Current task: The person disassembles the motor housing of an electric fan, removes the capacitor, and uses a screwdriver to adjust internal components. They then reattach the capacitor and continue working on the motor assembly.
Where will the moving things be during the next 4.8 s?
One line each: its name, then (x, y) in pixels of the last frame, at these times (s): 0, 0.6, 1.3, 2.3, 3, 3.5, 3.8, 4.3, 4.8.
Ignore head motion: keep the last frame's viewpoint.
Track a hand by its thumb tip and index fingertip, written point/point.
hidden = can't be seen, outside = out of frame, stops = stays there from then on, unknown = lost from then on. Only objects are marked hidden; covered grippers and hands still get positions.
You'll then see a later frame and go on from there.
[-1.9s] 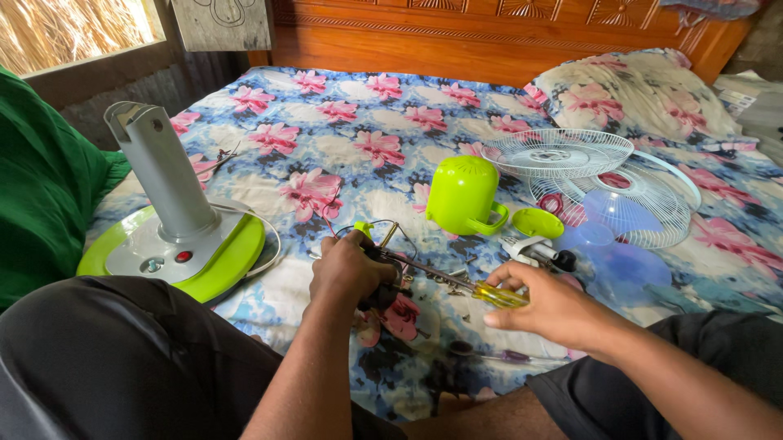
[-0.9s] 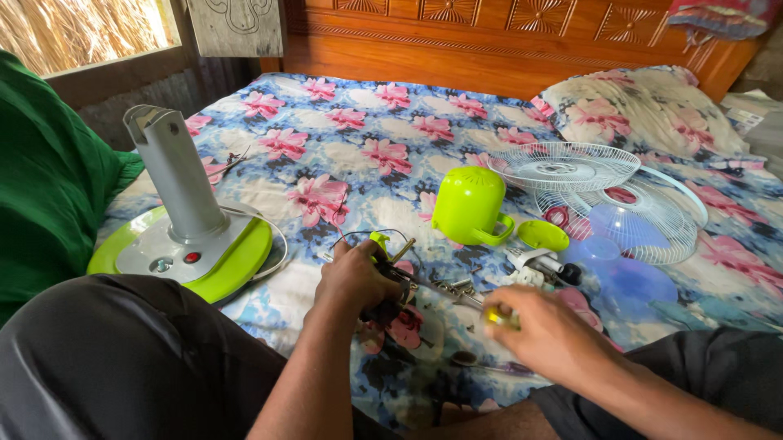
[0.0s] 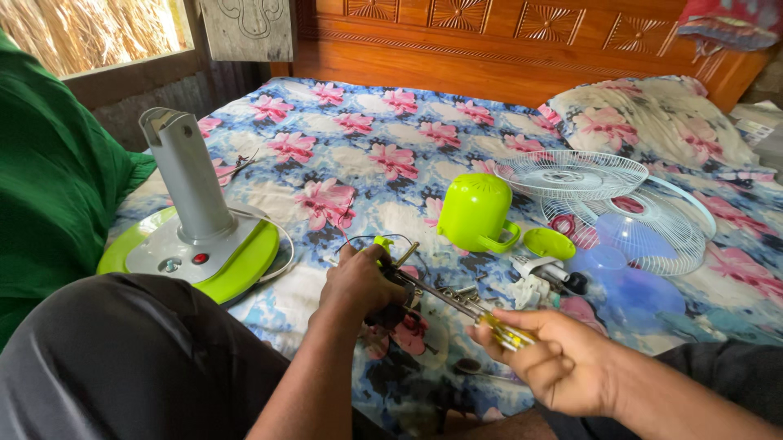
yellow-handled screwdriver: (475, 317) (476, 305) (468, 307) (473, 312) (475, 315) (474, 299) (471, 302) (474, 307) (475, 313)
right hand: (495, 323)/(491, 313) (503, 306)/(497, 317) (491, 333)/(486, 306) (500, 333)/(499, 329) (501, 318)/(493, 335) (502, 319)/(495, 309) (499, 316)/(494, 305) (500, 310)/(487, 321) (503, 302)/(487, 324)

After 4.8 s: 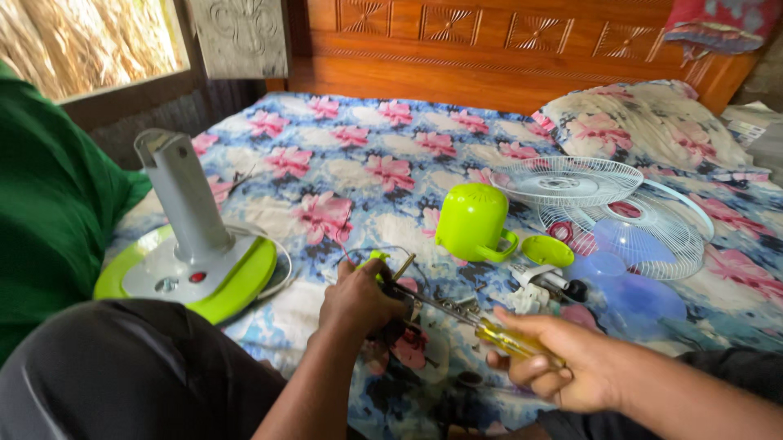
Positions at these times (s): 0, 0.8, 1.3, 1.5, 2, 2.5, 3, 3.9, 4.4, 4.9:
yellow-handled screwdriver: (475, 325) (471, 316) (476, 314) (477, 321) (470, 318) (511, 316) (516, 362) stops
black fan motor assembly: (389, 306) (390, 298) (391, 299) (394, 299) (390, 299) (391, 293) (385, 289) (376, 260) (407, 277) (411, 281)
small metal screw: hidden hidden hidden hidden hidden hidden hidden (460, 290) (429, 262) (418, 268)
left hand: (403, 311)/(385, 273) (408, 310)/(388, 272) (409, 314)/(390, 275) (409, 314)/(392, 276) (407, 315)/(389, 275) (404, 324)/(390, 265) (403, 289)/(373, 254) (393, 271)/(344, 253) (414, 305)/(389, 255) (421, 307)/(396, 255)
right hand: (503, 314)/(487, 336) (510, 339)/(500, 320) (505, 312)/(501, 318) (496, 332)/(501, 312) (485, 328)/(487, 328) (511, 304)/(514, 327) (484, 305)/(482, 296) (459, 286)/(462, 285) (439, 269)/(436, 263) (428, 278)/(427, 273)

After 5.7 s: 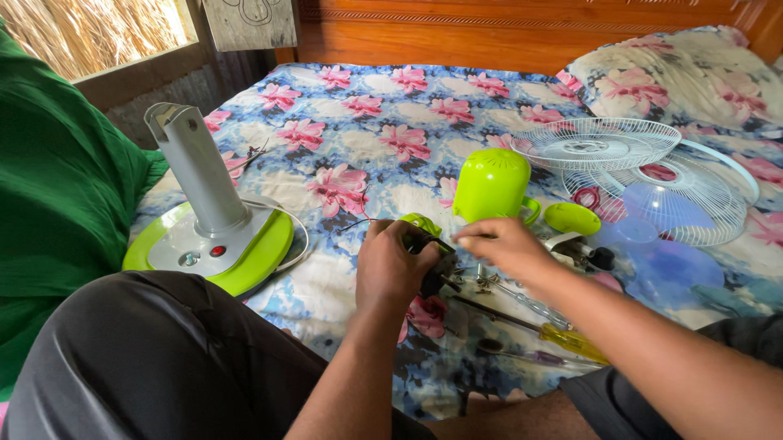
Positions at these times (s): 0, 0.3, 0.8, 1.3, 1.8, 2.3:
yellow-handled screwdriver: (536, 329) (536, 329) (540, 335) (547, 272) (524, 278) (518, 279)
left hand: (436, 249)/(418, 234) (427, 242)/(408, 227) (422, 235)/(407, 224) stops
right hand: (467, 246)/(459, 243) (537, 305)/(542, 301) (563, 354)/(566, 331) (572, 292)/(571, 277) (545, 297)/(549, 285) (541, 299)/(544, 285)

